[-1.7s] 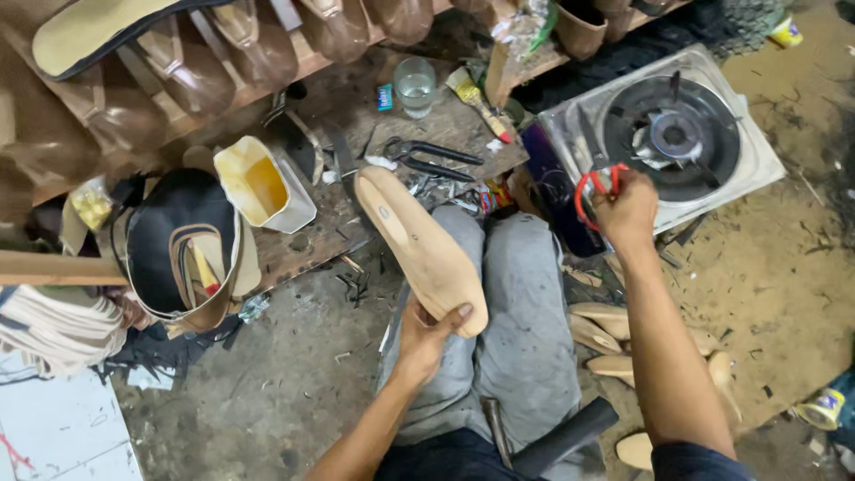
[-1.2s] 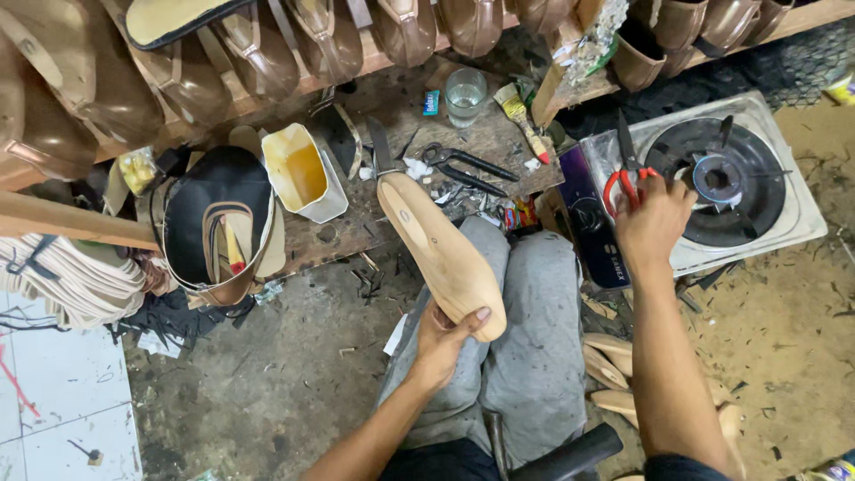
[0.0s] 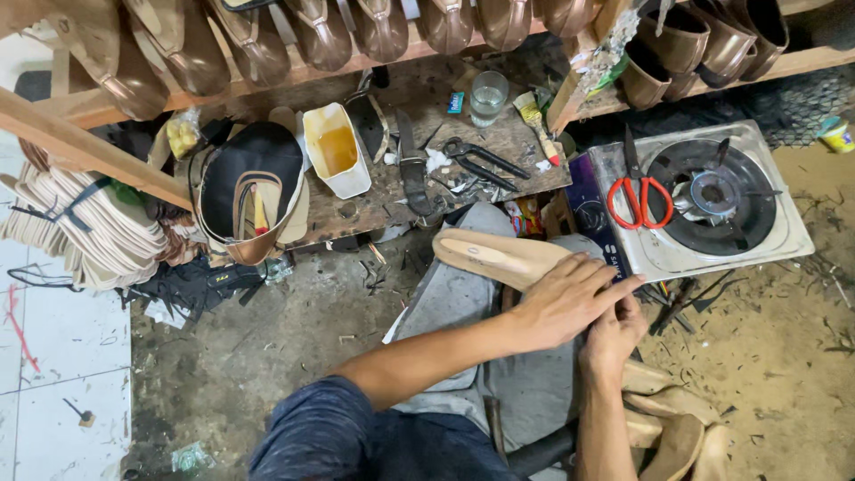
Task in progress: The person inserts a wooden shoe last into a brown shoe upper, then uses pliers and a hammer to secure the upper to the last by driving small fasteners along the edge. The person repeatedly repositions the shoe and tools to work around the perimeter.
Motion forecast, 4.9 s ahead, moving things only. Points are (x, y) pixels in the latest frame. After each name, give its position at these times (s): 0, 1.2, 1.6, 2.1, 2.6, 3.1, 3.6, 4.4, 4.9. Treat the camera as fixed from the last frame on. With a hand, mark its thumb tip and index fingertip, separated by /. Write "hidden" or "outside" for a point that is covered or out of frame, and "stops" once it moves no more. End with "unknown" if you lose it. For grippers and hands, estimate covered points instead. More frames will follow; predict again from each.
shiny brown shoe upper: (251, 198) (237, 211) (413, 286) (418, 301) (403, 299) (494, 250) (738, 264) (587, 263) (680, 180)
brown shoe upper with black lining: (247, 184) (218, 204) (388, 274) (367, 280) (337, 291) (376, 321) (285, 313) (241, 212) (241, 212)
left hand: (595, 311)/(642, 274) (261, 274)/(250, 265) (395, 330)/(409, 350) (412, 358)/(411, 287) (419, 358)/(388, 277) (418, 363)/(426, 309) (293, 347)/(292, 340) (482, 282)/(483, 256) (610, 179)/(617, 169)
right hand: (606, 290)/(602, 284) (629, 322)/(640, 326) (430, 351)/(438, 307) (457, 350)/(463, 293) (460, 348)/(465, 325) (533, 339)/(553, 338) (758, 364)/(749, 348) (674, 308)/(756, 290) (583, 320)/(591, 306)

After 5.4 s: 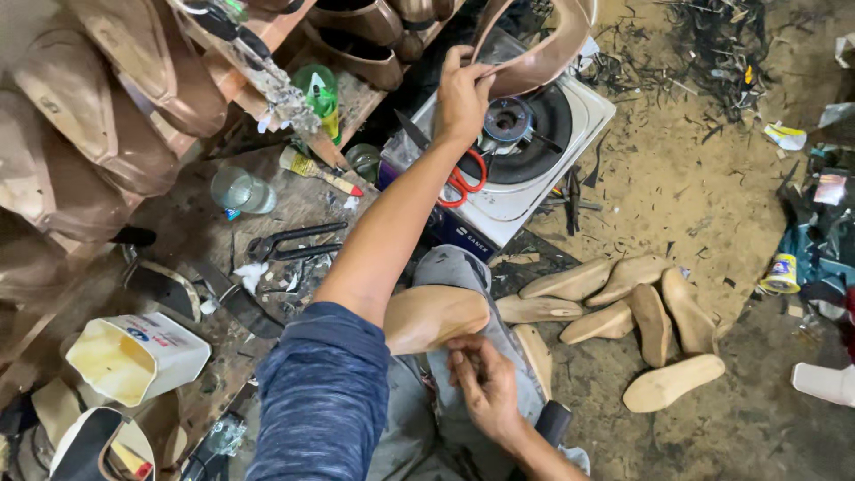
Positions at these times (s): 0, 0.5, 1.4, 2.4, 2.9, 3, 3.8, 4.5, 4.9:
shiny brown shoe upper: (537, 43) (543, 106) (477, 136) (362, 321) (402, 315) (402, 314) (424, 321) stops
left hand: (498, 69)/(497, 56) (492, 113)/(490, 96) (430, 151)/(428, 138) (227, 415)/(201, 401) (310, 374)/(304, 353) (312, 376)/(305, 353) (333, 395)/(322, 367) (358, 414)/(334, 375) (361, 414)/(336, 374)
right hand: (459, 354)/(452, 347) (455, 351)/(449, 343) (449, 341)/(444, 333) (494, 267)/(471, 260) (484, 284)/(502, 292) (484, 283)/(501, 290) (514, 268)/(516, 272) (512, 259)/(518, 260) (514, 259)/(521, 261)

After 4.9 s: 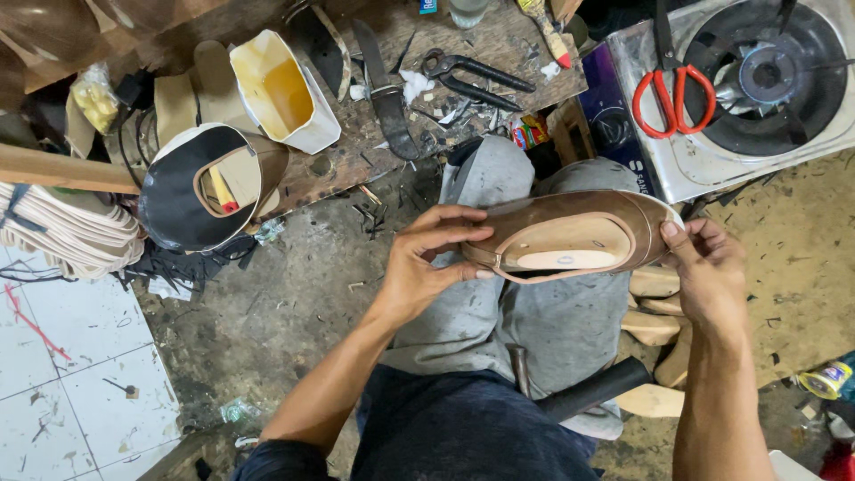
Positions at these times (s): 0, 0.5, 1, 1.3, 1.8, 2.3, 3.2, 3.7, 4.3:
wooden shoe last: (569, 242) (557, 243) (536, 235) (518, 225) (518, 208) (513, 159) (529, 194) (642, 175) (643, 254)
shiny brown shoe upper: (572, 235) (565, 237) (552, 233) (537, 225) (515, 224) (518, 154) (533, 194) (651, 176) (657, 262)
black pincer pliers: (473, 77) (473, 77) (473, 77) (473, 77) (473, 77) (473, 77) (670, 115) (679, 215) (690, 345)
left hand: (486, 278)/(489, 229) (470, 274)/(474, 229) (444, 258)/(449, 216) (439, 237)/(425, 188) (585, 285)/(632, 254) (524, 127)/(513, 63) (539, 185)/(536, 116) (658, 173)/(678, 109) (666, 276)/(706, 236)
right hand: (671, 227)/(673, 233) (660, 233)/(665, 241) (658, 235)/(655, 239) (647, 241)/(647, 242) (648, 275)/(621, 273) (459, 133)/(460, 116) (705, 150)/(694, 111) outside (693, 423)/(670, 373)

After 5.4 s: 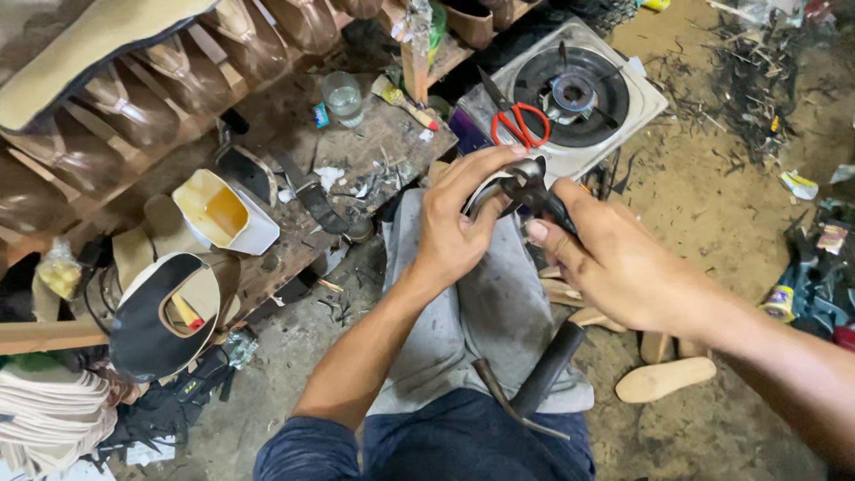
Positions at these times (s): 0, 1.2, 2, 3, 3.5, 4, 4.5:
wooden shoe last: (486, 195) (495, 168) (480, 158) (470, 193) (478, 194) (474, 284) (469, 290)
shiny brown shoe upper: (494, 191) (502, 162) (486, 152) (477, 186) (479, 190) (475, 284) (470, 290)
black pincer pliers: (537, 200) (546, 209) (506, 157) (496, 207) (495, 258) (532, 253) (476, 225)
left hand: (501, 200)/(517, 153) (493, 162)/(514, 121) (480, 150)/(499, 106) (473, 213)/(486, 145) (470, 149)/(485, 105) (464, 230)/(444, 187) (460, 239)/(437, 187)
right hand: (527, 225)/(549, 219) (532, 227)/(522, 218) (496, 184)/(514, 175) (485, 225)/(507, 217) (499, 280)/(509, 264) (520, 274)/(524, 276) (491, 251)/(505, 246)

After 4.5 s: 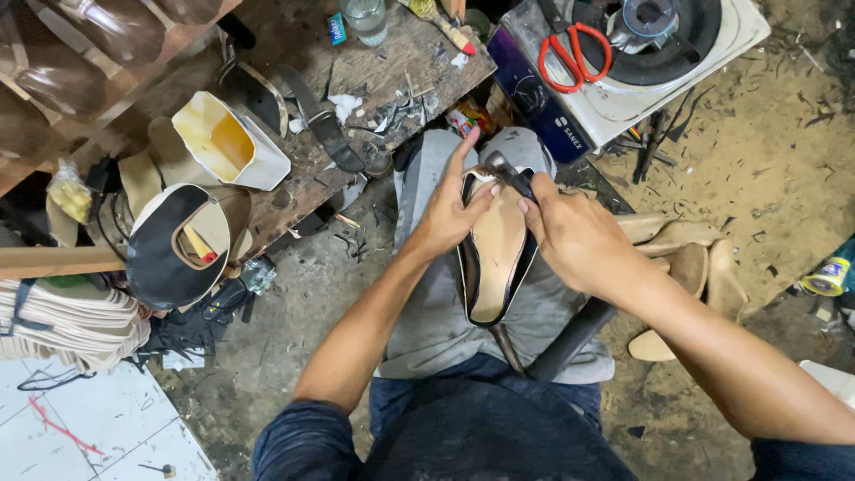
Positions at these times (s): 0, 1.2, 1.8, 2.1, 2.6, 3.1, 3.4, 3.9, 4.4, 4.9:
wooden shoe last: (494, 246) (495, 246) (487, 257) (546, 233) (526, 187) (471, 171) (510, 302) (512, 329) (506, 336) (491, 175)
shiny brown shoe upper: (496, 246) (496, 246) (490, 255) (549, 229) (509, 177) (466, 172) (508, 289) (513, 316) (506, 323) (491, 175)
black pincer pliers: (513, 180) (515, 189) (509, 360) (480, 359) (480, 359) (480, 359) (480, 359) (481, 356) stops
left hand: (491, 189)/(470, 125) (503, 204)/(505, 163) (493, 221)/(487, 188) (511, 204)/(519, 152) (499, 202)/(478, 169) (433, 170)/(441, 151) (477, 310)/(468, 254) (464, 280)/(468, 285) (450, 289)/(515, 282) (526, 219)/(513, 207)
right hand: (525, 208)/(542, 202) (542, 222)/(555, 218) (515, 360)/(512, 350) (602, 263)/(588, 238) (562, 274)/(572, 231) (536, 256)/(530, 216) (560, 252)/(542, 234) (563, 285)/(568, 282) (551, 285)/(555, 276) (490, 330)/(483, 306)

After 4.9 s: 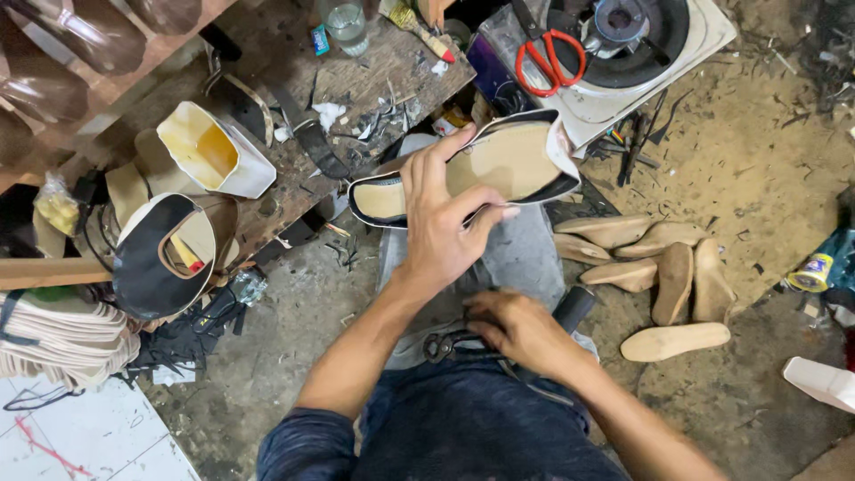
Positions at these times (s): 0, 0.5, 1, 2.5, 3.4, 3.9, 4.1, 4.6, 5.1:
wooden shoe last: (468, 171) (460, 173) (451, 183) (463, 172) (508, 121) (456, 158) (453, 156) (458, 168) (457, 153)
shiny brown shoe upper: (468, 171) (460, 173) (450, 195) (463, 172) (508, 121) (455, 155) (454, 159) (464, 183) (459, 161)
black pincer pliers: (465, 342) (516, 264) (536, 233) (573, 181) (584, 215) (466, 265) (448, 264) (444, 273) (419, 212)
left hand: (504, 213)/(491, 201) (503, 176)/(503, 133) (491, 208)/(503, 168) (511, 182)/(519, 140) (515, 132)/(506, 73) (406, 194)/(382, 164) (402, 206)/(393, 174) (406, 238)/(411, 203) (396, 198)/(394, 166)
right hand: (477, 328)/(470, 304) (517, 258)/(504, 257) (523, 255)/(522, 235) (546, 187)/(542, 204) (579, 204)/(553, 216) (462, 254)/(463, 258) (453, 262)/(450, 251) (462, 269)/(479, 258) (437, 239)/(450, 219)

